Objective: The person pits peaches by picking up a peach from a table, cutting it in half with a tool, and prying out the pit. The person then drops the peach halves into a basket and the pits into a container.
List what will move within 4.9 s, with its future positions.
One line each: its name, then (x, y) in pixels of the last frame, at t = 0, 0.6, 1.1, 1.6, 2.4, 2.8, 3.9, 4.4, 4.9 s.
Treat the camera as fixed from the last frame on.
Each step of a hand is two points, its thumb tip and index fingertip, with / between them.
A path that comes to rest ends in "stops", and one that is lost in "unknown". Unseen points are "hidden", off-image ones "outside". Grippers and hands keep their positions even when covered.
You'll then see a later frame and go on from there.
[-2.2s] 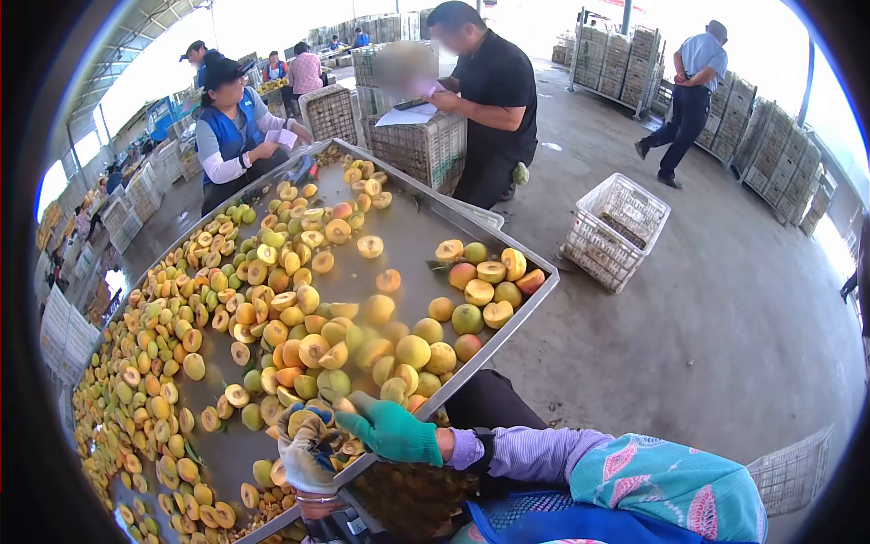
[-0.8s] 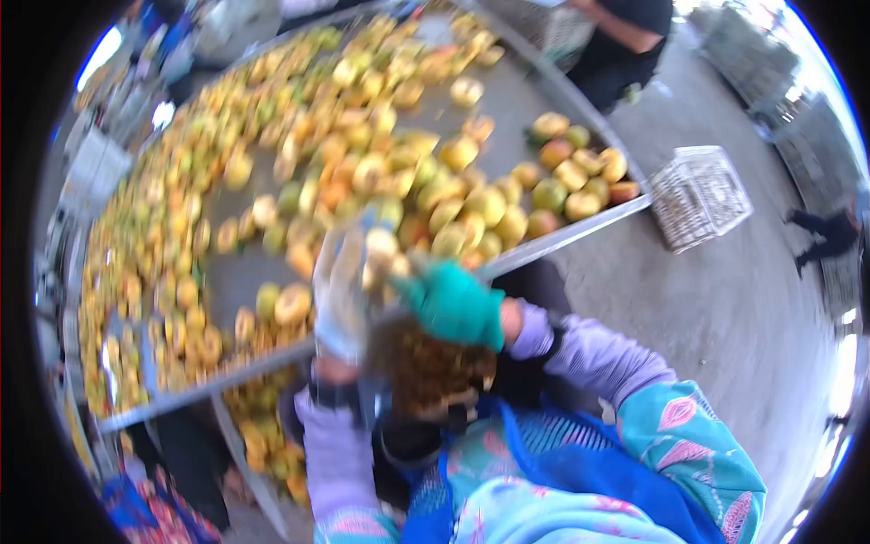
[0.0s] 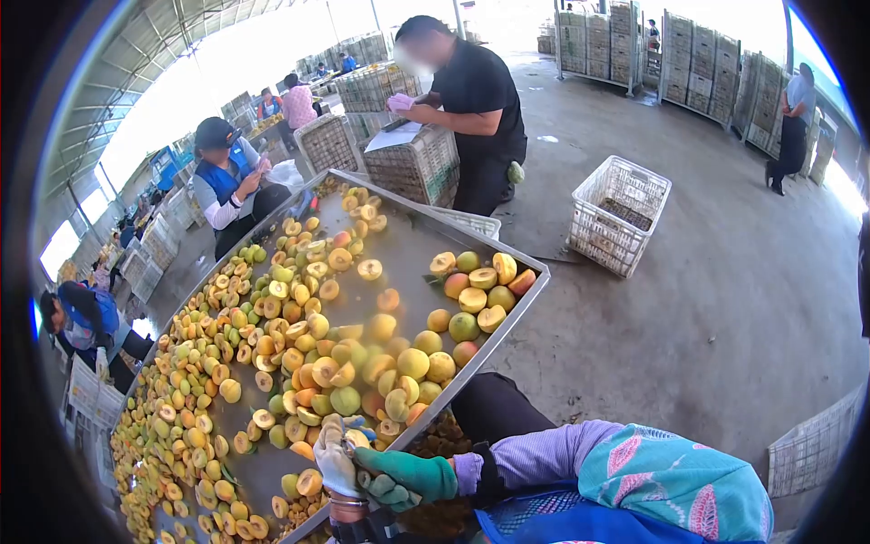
wooden-handled pitting tool: (353, 453) (367, 482) (364, 507) (358, 417) (360, 412) (340, 415) (334, 418) (397, 124) (363, 401)
yellow peach half: (355, 441) (367, 470) (316, 508) hidden hidden hidden hidden hidden hidden
yellow-orange peach half: hidden hidden hidden hidden hidden (339, 446) (324, 438) (334, 430) (347, 422)
left hand: (328, 419)/(350, 424) (341, 450)/(362, 458) (282, 487)/(298, 474) (273, 526)/(263, 539) (262, 465)/(267, 462) (346, 452)/(340, 428) (306, 434)/(310, 419) (319, 432)/(331, 420) (332, 415)/(336, 399)
right hand: (356, 449)/(369, 483) (368, 478)/(391, 508) (359, 494)/(389, 523) (356, 429)/(366, 420) (354, 426)/(364, 420) (334, 422)/(343, 426) (332, 412)/(343, 412) (384, 136)/(381, 150) (350, 410)/(371, 426)

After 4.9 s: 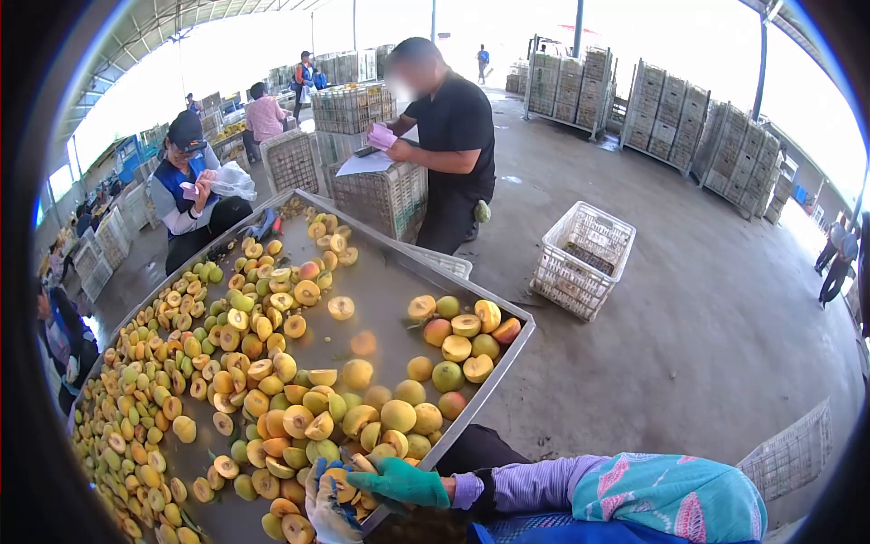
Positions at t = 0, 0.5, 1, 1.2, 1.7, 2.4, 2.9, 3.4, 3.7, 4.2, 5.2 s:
wooden-handled pitting tool: (360, 464) (362, 461) (342, 512) (333, 523) (337, 522) outside outside outside (381, 530) (324, 542) (336, 536)
yellow-orange peach half: (339, 484) (353, 501) (311, 519) (314, 523) (322, 514) (352, 533) outside hidden hidden hidden hidden
yellow peach half: hidden hidden hidden hidden hidden hidden hidden hidden (263, 540) (303, 543) (325, 541)
left hand: (322, 477)/(322, 458) (350, 497)/(353, 486) (289, 517)/(301, 493) (287, 524)/(293, 498) (312, 516)/(303, 498) (318, 515)/(346, 515) outside (281, 543)/(263, 523) (258, 537)/(253, 519) outside/(276, 519) (310, 531)/(308, 514)
right hand: (351, 476)/(369, 488) (357, 477)/(365, 479) (351, 526)/(362, 518) (342, 535)/(354, 527) (341, 539)/(343, 529) (366, 538)/outside outside (372, 538)/outside (375, 532)/outside outside/(338, 541) outside/(337, 529)

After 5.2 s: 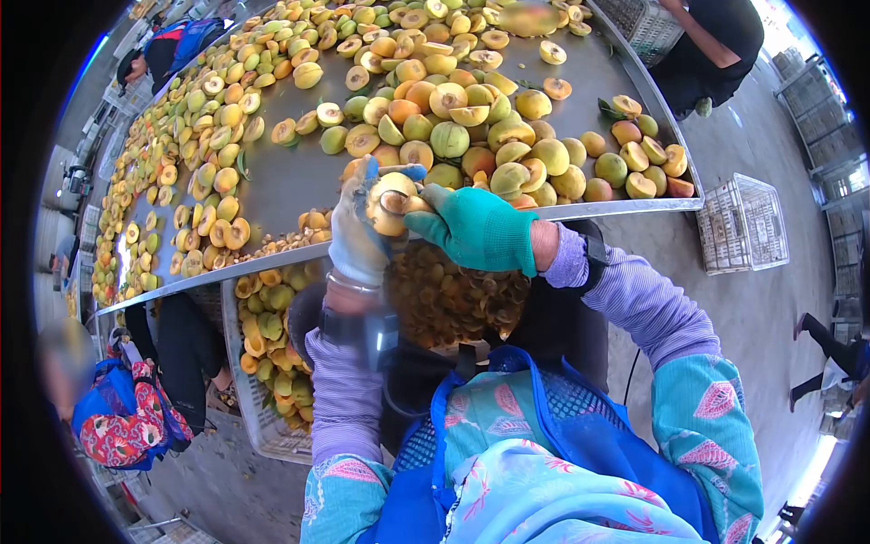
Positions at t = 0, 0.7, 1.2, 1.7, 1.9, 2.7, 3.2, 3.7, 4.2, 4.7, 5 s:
wooden-handled pitting tool: (411, 204) (442, 193) (453, 184) (470, 194) (454, 241) (364, 269) (459, 221) (454, 250) (468, 253) (443, 173) (443, 141)
yellow peach half: (391, 203) (434, 188) (444, 174) (466, 187) (448, 184) (362, 257) (452, 212) hidden hidden hidden hidden
orange peach half: (358, 196) (358, 196) (358, 196) (358, 196) (358, 196) (358, 196) (358, 196) (358, 196) (367, 184) (366, 178) (382, 162)
left hand: (391, 176)/(400, 165) (428, 152)/(445, 169) (445, 138)/(448, 154) (467, 149)/(484, 173) (454, 174)/(465, 176) (353, 238)/(368, 233) (433, 161)/(455, 179) (256, 304)/(244, 305) (385, 206)/(359, 178) (383, 173)/(371, 160) (379, 151)/(377, 137)
right hand: (415, 226)/(416, 200) (442, 201)/(426, 238) (452, 178)/(437, 234) (463, 198)/(456, 241) (460, 218)/(457, 266) (349, 287)/(362, 329) (458, 225)/(455, 275) (448, 248)/(443, 292) (460, 219)/(449, 260) (434, 182)/(431, 211) (429, 153)/(432, 164)

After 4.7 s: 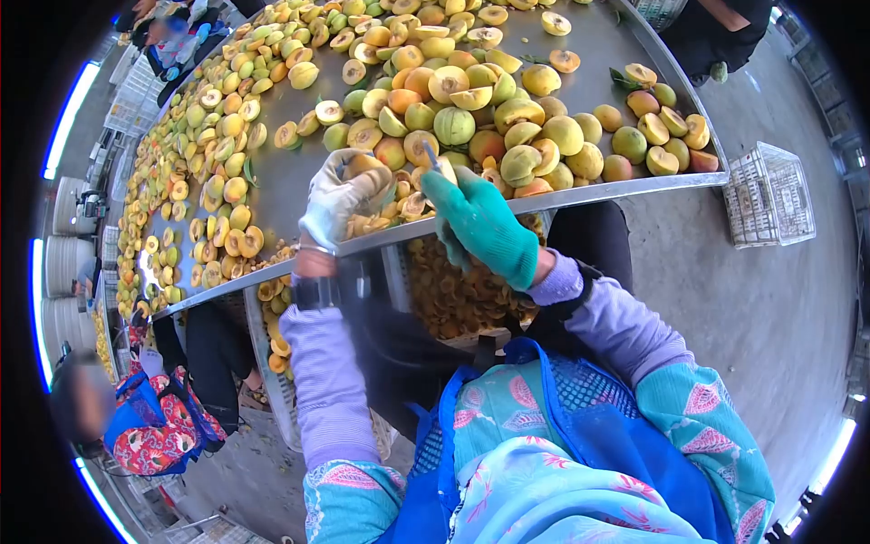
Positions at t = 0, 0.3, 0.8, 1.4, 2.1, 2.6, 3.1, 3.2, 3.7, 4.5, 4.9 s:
wooden-handled pitting tool: (442, 167) (439, 133) (421, 160) (421, 174) (437, 198) (458, 231) (425, 188) (406, 189) (418, 179) (423, 188) (422, 192)
orange peach half: (367, 177) (380, 159) (405, 162) (416, 165) (440, 179) hidden hidden hidden hidden hidden hidden
yellow-orange peach half: hidden hidden hidden hidden (362, 161) (362, 161) (371, 163) (385, 172) (397, 167) (410, 167) (414, 165)
left hand: (382, 171)/(371, 158) (374, 149)/(373, 134) (374, 136)/(392, 130) (391, 136)/(405, 137) (412, 144)/(443, 148) (278, 298)/(263, 301) (368, 143)/(379, 154) (359, 143)/(389, 157) (366, 141)/(400, 141) (390, 133)/(413, 143) (388, 137)/(415, 143)
right hand: (432, 179)/(434, 208) (424, 148)/(431, 157) (416, 179)/(439, 177) (408, 180)/(409, 209) (442, 192)/(436, 227) (449, 206)/(441, 246) (419, 204)/(429, 204) (407, 206)/(418, 191) (415, 197)/(434, 193) (419, 209)/(426, 197) (408, 201)/(412, 210)

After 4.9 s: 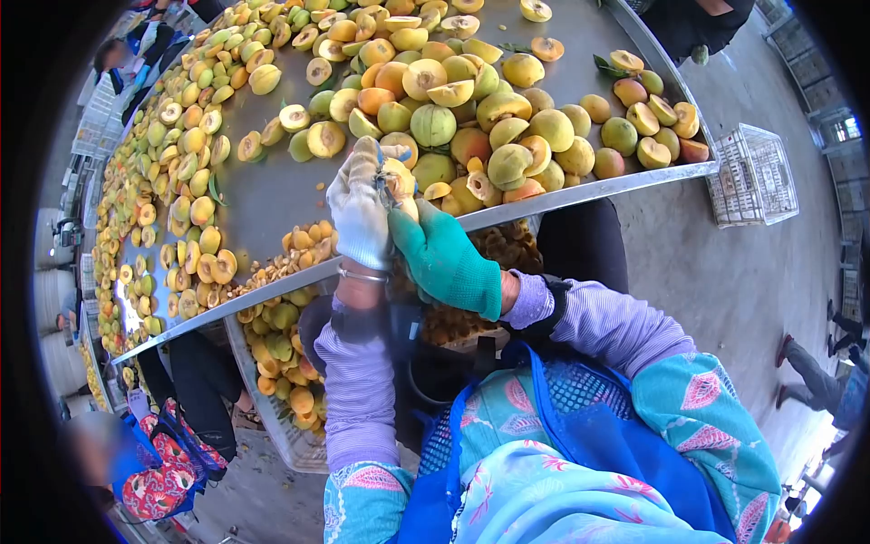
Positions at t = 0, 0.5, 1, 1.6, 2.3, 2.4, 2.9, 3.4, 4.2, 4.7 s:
wooden-handled pitting tool: (405, 205) (405, 200) (408, 207) (428, 291) (376, 181) (383, 187) (390, 208) (384, 218) (420, 271) (537, 2)
yellow-orange peach half: (397, 180) (397, 178) (414, 187) hidden hidden hidden hidden hidden hidden hidden
yellow-green peach half: (325, 139) (325, 139) (325, 139) (325, 139) (360, 174) (366, 182) (384, 183) (393, 192) hidden hidden
left hand: (363, 147)/(394, 151) (357, 145)/(394, 149) (383, 140)/(424, 163) (276, 333)/(267, 332) (327, 154)/(350, 145) (325, 159)/(363, 149) (356, 149)/(382, 152) (350, 156)/(399, 156) (265, 366)/(261, 375) (305, 51)/(288, 53)
right hand: (391, 218)/(396, 226) (394, 208)/(396, 224) (402, 210)/(399, 259) (413, 268)/(426, 315) (377, 203)/(396, 196) (378, 207)/(396, 201) (375, 222)/(385, 237) (403, 217)/(394, 268) (410, 239)/(411, 282) outside/(524, 8)

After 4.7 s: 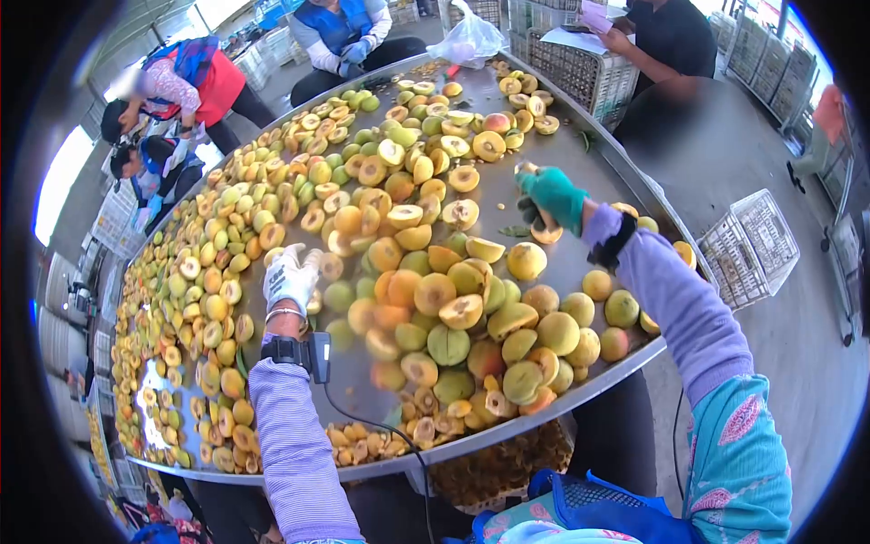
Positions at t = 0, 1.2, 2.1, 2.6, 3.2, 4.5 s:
wooden-handled pitting tool: (530, 184) (403, 221) (426, 412) (435, 428) (422, 437) (463, 513)
pale yellow peach half: hidden hidden (392, 432) (373, 431) (405, 434) hidden
left hand: (316, 253)/(299, 248) (305, 380)/(285, 381) (392, 424)/(392, 406) (349, 427)/(365, 400) (374, 420)/(395, 408) (324, 490)/(307, 490)
right hand: (518, 176)/(519, 192) (396, 246)/(405, 248) (411, 438)/(416, 423) (431, 454)/(442, 442) (424, 459)/(417, 440) (461, 498)/(470, 526)

